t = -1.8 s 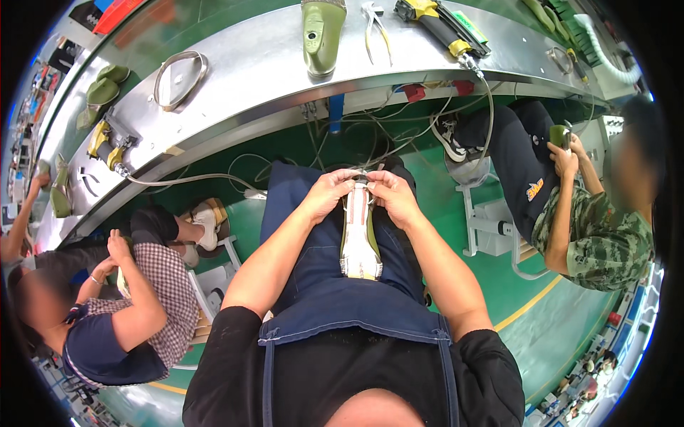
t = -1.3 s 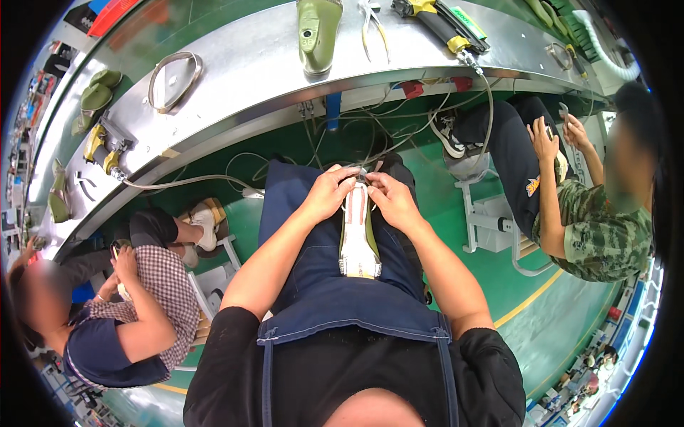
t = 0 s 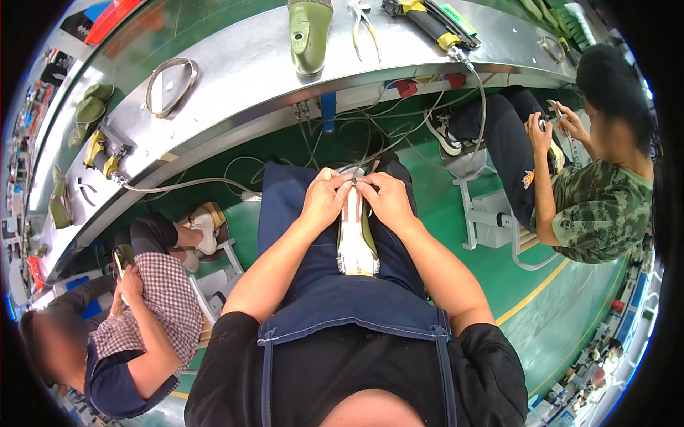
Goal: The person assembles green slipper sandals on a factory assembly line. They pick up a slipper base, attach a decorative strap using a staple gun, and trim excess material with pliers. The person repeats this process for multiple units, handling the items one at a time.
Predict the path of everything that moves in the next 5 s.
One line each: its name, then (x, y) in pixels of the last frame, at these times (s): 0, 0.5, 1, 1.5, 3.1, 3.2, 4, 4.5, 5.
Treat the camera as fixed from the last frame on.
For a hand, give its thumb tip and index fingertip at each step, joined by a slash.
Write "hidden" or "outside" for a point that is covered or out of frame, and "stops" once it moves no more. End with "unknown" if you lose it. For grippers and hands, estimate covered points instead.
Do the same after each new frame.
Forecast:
yellow-handled lasting pliers: (363, 28) (363, 28) (363, 28) (363, 28) (362, 27) (366, 35) (379, 214) stops
left hand: (349, 185)/(350, 175) (349, 186)/(350, 176) (339, 199)/(340, 189) (352, 223)/(347, 211) (365, 237)/(345, 209) (365, 236)/(343, 204) (372, 236)/(346, 203) stops
right hand: (362, 186)/(363, 180) (358, 183)/(360, 182) (362, 200)/(367, 193) (352, 218)/(356, 210) (362, 43)/(373, 25) (382, 54)/(387, 37) (396, 221)/(384, 208) (397, 217)/(384, 206) (397, 220)/(391, 212)

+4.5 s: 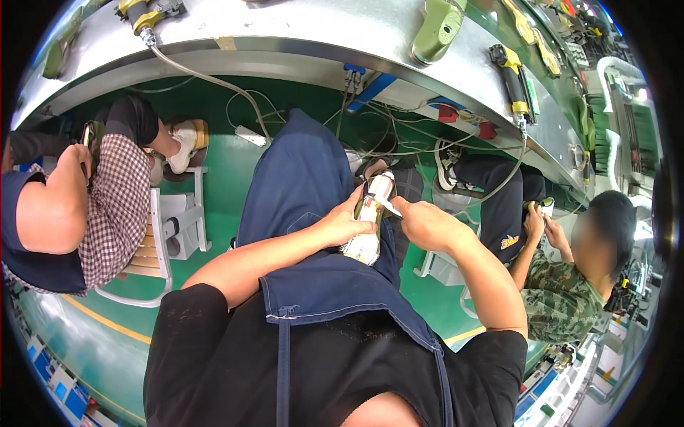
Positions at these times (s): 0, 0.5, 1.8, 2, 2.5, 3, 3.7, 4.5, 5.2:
green shoe last with sandal: (370, 218) (370, 218) (370, 217) (369, 217) (369, 214) (371, 213) (379, 216) (411, 183) (417, 185)
yellow-handled lasting pliers: (397, 211) (395, 214) (392, 214) (391, 216) (400, 212) (377, 195) (439, 207) (405, 220) (397, 214)
left hand: (376, 229)/(357, 186) (376, 229)/(359, 185) (370, 202)/(374, 204) (374, 190)/(372, 212) (376, 196)/(370, 210) (380, 221)/(374, 215) (381, 190)/(385, 207) (378, 210)/(383, 168) (379, 205)/(396, 170)
right hand: (409, 222)/(400, 207) (408, 225)/(404, 216) (408, 224)/(409, 218) (408, 226)/(408, 220) (415, 231)/(408, 213) (395, 225)/(378, 187) (431, 223)/(435, 212) (400, 218)/(397, 210) (391, 214)/(393, 218)

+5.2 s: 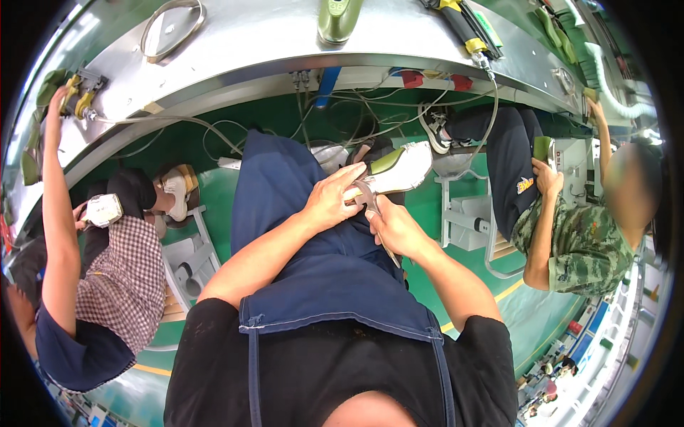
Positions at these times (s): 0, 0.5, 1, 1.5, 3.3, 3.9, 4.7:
yellow-handled lasting pliers: (375, 212) (387, 213) (383, 217) (384, 215) (374, 177) (371, 184) (353, 197)
left hand: (358, 205)/(364, 165) (357, 208)/(366, 168) (358, 209)/(367, 170) (360, 210)/(375, 180) (355, 210)/(349, 177) (355, 212)/(347, 171) (354, 212)/(337, 166)
right hand: (370, 213)/(375, 216) (382, 212)/(381, 214) (378, 214)/(380, 223) (380, 215)/(378, 224) (384, 207)/(379, 173) (376, 209)/(373, 174) (368, 212)/(356, 180)

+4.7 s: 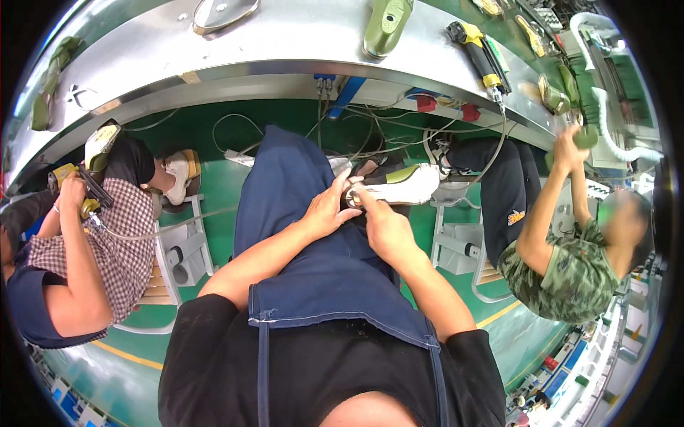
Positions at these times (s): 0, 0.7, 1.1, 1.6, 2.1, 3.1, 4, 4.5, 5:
green shoe last with sandal: (395, 187) (369, 222) (358, 219) (360, 221) (357, 225) (355, 195) (362, 200) (288, 6) (290, 5)
yellow-handled lasting pliers: (361, 197) (392, 220) (380, 214) (386, 171) (366, 185) (440, 231) (422, 272) (458, 157) (441, 64)
left hand: (357, 214)/(349, 168) (349, 174)/(359, 166) (360, 165)/(372, 167) (364, 187)/(356, 164) (365, 206)/(359, 190) (369, 230)/(360, 146) (368, 214)/(376, 137) (297, 43)/outside (235, 7)/outside
right hand: (373, 214)/(367, 182) (391, 220)/(397, 220) (378, 214)/(382, 217) (389, 189)/(384, 153) (377, 196)/(366, 163) (397, 242)/(422, 214) (382, 259)/(419, 261) (440, 157)/(450, 149) (442, 73)/(448, 57)

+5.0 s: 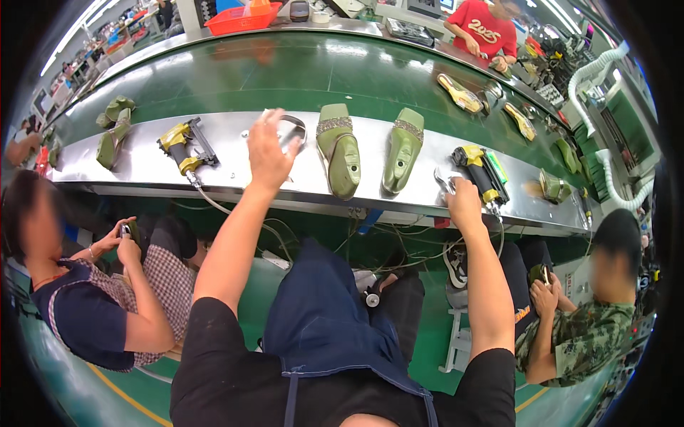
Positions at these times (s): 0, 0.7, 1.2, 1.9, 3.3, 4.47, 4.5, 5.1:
green shoe last with sandal: (403, 151) (403, 151) (403, 151) (401, 150) (371, 322) stops
dark sandal strap loop: (286, 132) (384, 146) (396, 165) (390, 167) (376, 294) (376, 285) stops
left hand: (296, 138)/(283, 115) (389, 172)/(371, 142) (403, 147)/(412, 139) (407, 140)/(405, 133) (382, 317)/(382, 316) (375, 291)/(381, 281) stops
right hand: (450, 196)/(455, 180) (408, 175)/(408, 154) (416, 154)/(413, 145) (380, 179)/(414, 160) (388, 293)/(384, 295) (386, 293)/(385, 283) (385, 292)/(385, 283) (391, 290)/(390, 279)

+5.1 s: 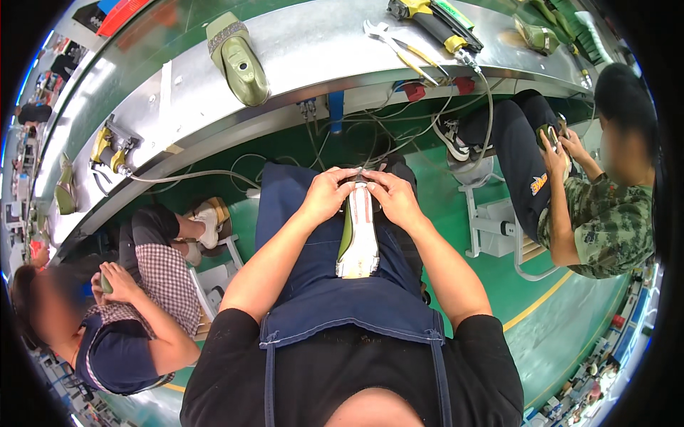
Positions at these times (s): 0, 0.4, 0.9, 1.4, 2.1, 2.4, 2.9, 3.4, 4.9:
yellow-handled lasting pliers: (401, 49) (401, 49) (401, 49) (401, 49) (401, 49) (401, 49) (401, 49) (401, 49) (397, 231)
dark sandal strap loop: (359, 179) (360, 180) (360, 182) (361, 182) (359, 185) (360, 201) stops
left hand: (354, 186)/(356, 172) (353, 189)/(355, 177) (355, 190)/(356, 178) (358, 186)/(357, 182) (363, 202)/(359, 183) (370, 240)/(361, 219) (370, 244)/(366, 224) stops
right hand: (370, 185)/(367, 173) (373, 188)/(367, 177) (373, 192)/(365, 181) (370, 186)/(367, 181) (366, 193)/(370, 189) (360, 217)/(361, 217) (355, 231)/(353, 234) (360, 237)/(364, 239) (416, 243)/(415, 237)

